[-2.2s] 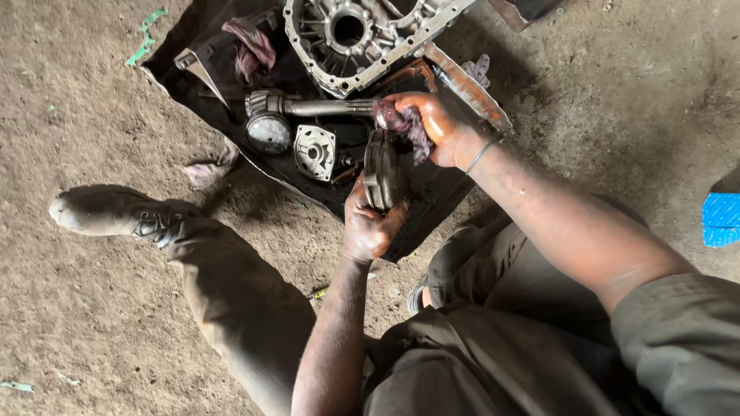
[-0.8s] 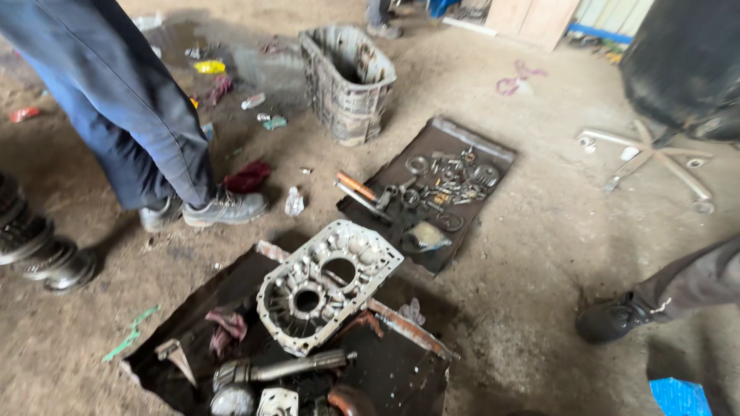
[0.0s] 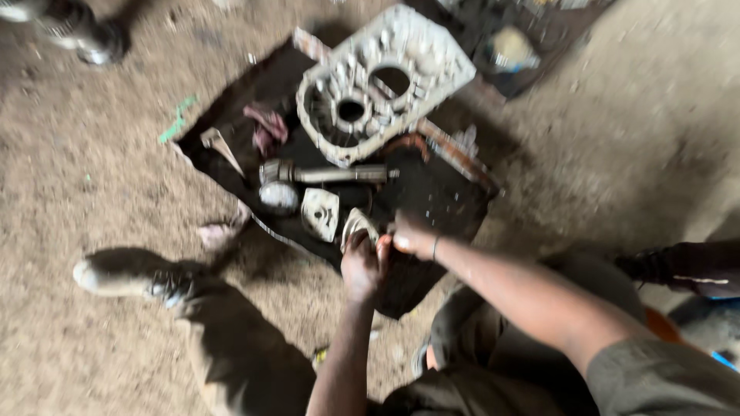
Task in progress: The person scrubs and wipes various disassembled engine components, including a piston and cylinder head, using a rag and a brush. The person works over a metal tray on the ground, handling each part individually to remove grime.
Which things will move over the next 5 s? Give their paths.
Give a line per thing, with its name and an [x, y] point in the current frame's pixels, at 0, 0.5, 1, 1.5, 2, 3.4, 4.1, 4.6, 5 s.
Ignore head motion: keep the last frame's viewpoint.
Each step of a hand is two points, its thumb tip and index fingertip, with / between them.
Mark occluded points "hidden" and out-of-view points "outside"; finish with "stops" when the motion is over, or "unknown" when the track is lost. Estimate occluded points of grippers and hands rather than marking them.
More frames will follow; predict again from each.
round metal cover with four-hole flange: [360, 230] [392, 285] [413, 285] stops
wet dark purple rag: hidden [417, 179] [413, 180] [364, 231] [331, 230] [418, 222] [419, 198] [421, 197] [397, 150]
metal pump housing with ports and flat face: [320, 214] [320, 214] [313, 203] [314, 218] [345, 275] [348, 233] [350, 243] [350, 221] [386, 163]
left hand: [392, 241]/[379, 240] [420, 303]/[394, 302] [348, 230]/[316, 211] [332, 242]/[318, 241] [335, 246]/[327, 235] [342, 221]/[324, 210] [353, 231]/[361, 217] [358, 216]/[356, 207] [402, 157]/[403, 156]
right hand: [384, 235]/[388, 233] [408, 191]/[420, 174] [417, 196]/[411, 182] [348, 223]/[361, 215] [337, 245]/[332, 234] [411, 216]/[419, 215] [413, 219]/[418, 208] [412, 195]/[411, 199] [400, 143]/[412, 153]

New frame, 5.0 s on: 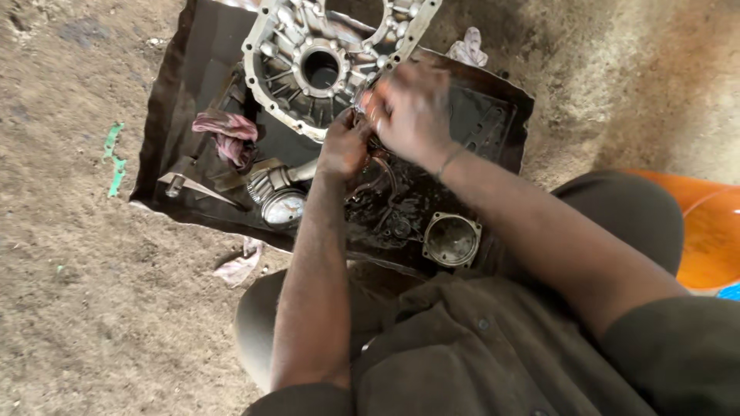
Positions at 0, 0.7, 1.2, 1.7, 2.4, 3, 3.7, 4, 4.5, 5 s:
wet dark purple rag: [368, 111] [389, 85] [374, 110] [372, 104] [381, 120] [393, 107] [434, 113] [440, 97] [450, 68] [407, 54]
metal pump housing with ports and flat face: [364, 129] [374, 128] [361, 128] [363, 129] [356, 138] [363, 140] [353, 138] [385, 91] [370, 106] [378, 85]
left hand: [378, 116]/[381, 113] [327, 116]/[364, 98] [330, 96]/[359, 83] [338, 101]/[371, 100] [304, 121]/[349, 102] [309, 125]/[354, 110] [296, 136]/[323, 111] [331, 72]/[355, 71] [321, 83]/[343, 70] [338, 87]/[348, 84]
right hand: [368, 102]/[388, 107] [379, 80]/[387, 73] [373, 114]/[374, 110] [366, 100]/[357, 92] [382, 116]/[374, 108] [401, 102]/[395, 103] [431, 126]/[447, 101] [458, 104]/[471, 90] [446, 52]/[433, 51] [384, 52]/[393, 45]

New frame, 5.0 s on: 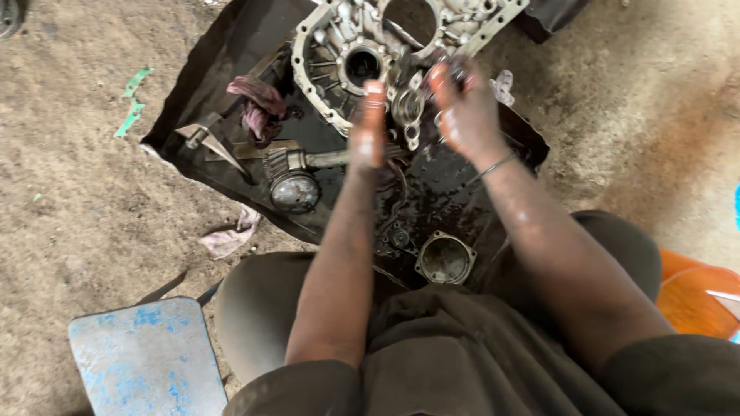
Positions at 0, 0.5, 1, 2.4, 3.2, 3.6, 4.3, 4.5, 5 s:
wet dark purple rag: [451, 79] [484, 55] [512, 48] [422, 93] [413, 108] [411, 108] [415, 109] [428, 107] [425, 112]
metal pump housing with ports and flat face: [405, 104] [445, 92] [422, 101] [405, 112] [400, 138] [405, 145] [415, 153] [419, 155] [416, 162]
left hand: [370, 95]/[375, 96] [390, 71]/[436, 62] [375, 77]/[412, 67] [376, 78]/[405, 78] [372, 107]/[387, 103] [372, 108]/[384, 107] [394, 106]/[387, 119] [404, 112]/[395, 126] [407, 118]/[400, 142]
right hand: [434, 71]/[438, 68] [485, 43]/[469, 42] [526, 21]/[504, 30] [421, 93]/[428, 92] [423, 99]/[418, 89] [416, 104]/[412, 96] [420, 102]/[424, 106] [430, 101]/[431, 102] [431, 108]/[436, 111]

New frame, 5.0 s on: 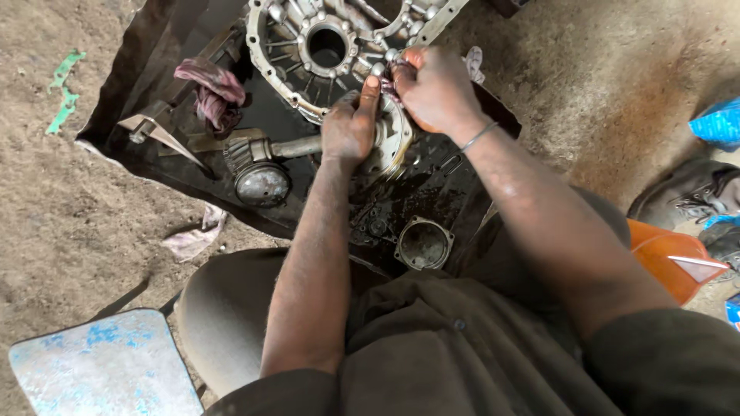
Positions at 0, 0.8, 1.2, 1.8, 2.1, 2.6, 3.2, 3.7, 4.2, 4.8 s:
wet dark purple rag: [393, 77] [414, 56] [391, 33] [384, 97] [383, 106] [376, 131] [394, 109] [391, 104] [390, 89] [390, 79]
metal pump housing with ports and flat face: [387, 133] [367, 103] [381, 103] [360, 92] [356, 93] [345, 97] [352, 91] [350, 80] [343, 70] [359, 87]
left hand: [373, 84]/[369, 110] [323, 64]/[362, 75] [333, 60]/[378, 46] [315, 58]/[368, 57] [313, 61]/[361, 61] [324, 100]/[320, 75] [299, 76]/[340, 66] [294, 65]/[342, 51] [291, 63]/[327, 48] [308, 60]/[356, 47]
right hand: [400, 74]/[406, 75] [429, 14]/[416, 23] [399, 24]/[398, 50] [392, 109]/[378, 75] [382, 139]/[381, 88] [377, 164]/[379, 136] [385, 114]/[385, 98] [384, 107]/[385, 87] [377, 106]/[382, 78] [389, 80]/[390, 86]

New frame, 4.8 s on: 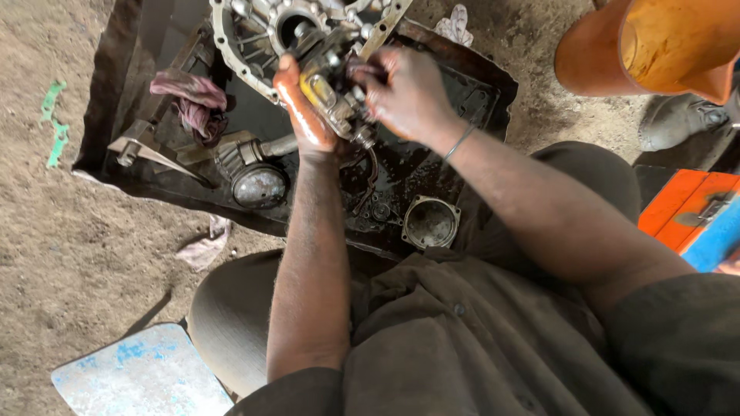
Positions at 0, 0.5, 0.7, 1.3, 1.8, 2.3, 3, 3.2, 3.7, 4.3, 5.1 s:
wet dark purple rag: [363, 74] [389, 117] [389, 125] [390, 123] [376, 81] [386, 62] [362, 42] [333, 81] [402, 80] [431, 94] [414, 84]
metal pump housing with ports and flat face: [333, 87] [357, 94] [358, 101] [345, 102] [331, 86] [327, 86] [360, 96] [347, 106] [312, 84] [323, 96] [315, 86]
left hand: [276, 68]/[326, 47] [319, 67]/[337, 44] [320, 66]/[348, 55] [307, 73]/[343, 54] [278, 64]/[322, 57] [269, 66]/[328, 49] [318, 63]/[320, 65] [290, 73]/[321, 55] [250, 82]/[275, 51] [288, 125]/[262, 78] [251, 80]/[287, 54]
right hand: [361, 76]/[365, 81] [376, 108]/[383, 106] [380, 107]/[388, 111] [379, 107]/[382, 112] [357, 119]/[362, 89] [372, 53]/[370, 61] [365, 41]/[354, 43] [353, 93]/[341, 72] [417, 93]/[420, 94] [419, 117]/[441, 84] [412, 96]/[409, 101]

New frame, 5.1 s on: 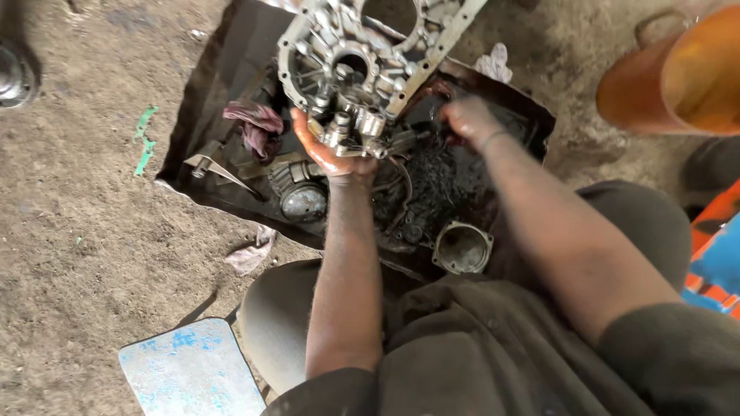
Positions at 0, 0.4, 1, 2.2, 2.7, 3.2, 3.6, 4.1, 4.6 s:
wet dark purple rag: [444, 116] [374, 110] [363, 146] [375, 147] [368, 147] [402, 72] [418, 88] [413, 74] [451, 70]
metal pump housing with ports and flat face: [353, 118] [356, 122] [346, 127] [334, 130] [320, 131] [356, 130] [388, 136] [410, 151] [403, 145]
left hand: [296, 113]/[329, 90] [317, 111]/[344, 97] [305, 118]/[325, 107] [277, 130]/[323, 92] [263, 128]/[319, 87] [302, 122]/[343, 95] [345, 125]/[371, 105] [394, 132]/[408, 114] [385, 140]/[385, 108]
right hand: [442, 127]/[439, 131] [380, 103]/[373, 95] [383, 190]/[368, 147] [395, 185]/[365, 141] [374, 184]/[377, 171] [396, 87]/[389, 79] [413, 76]/[411, 67] [402, 81]/[404, 84] [459, 15]/[441, 36]

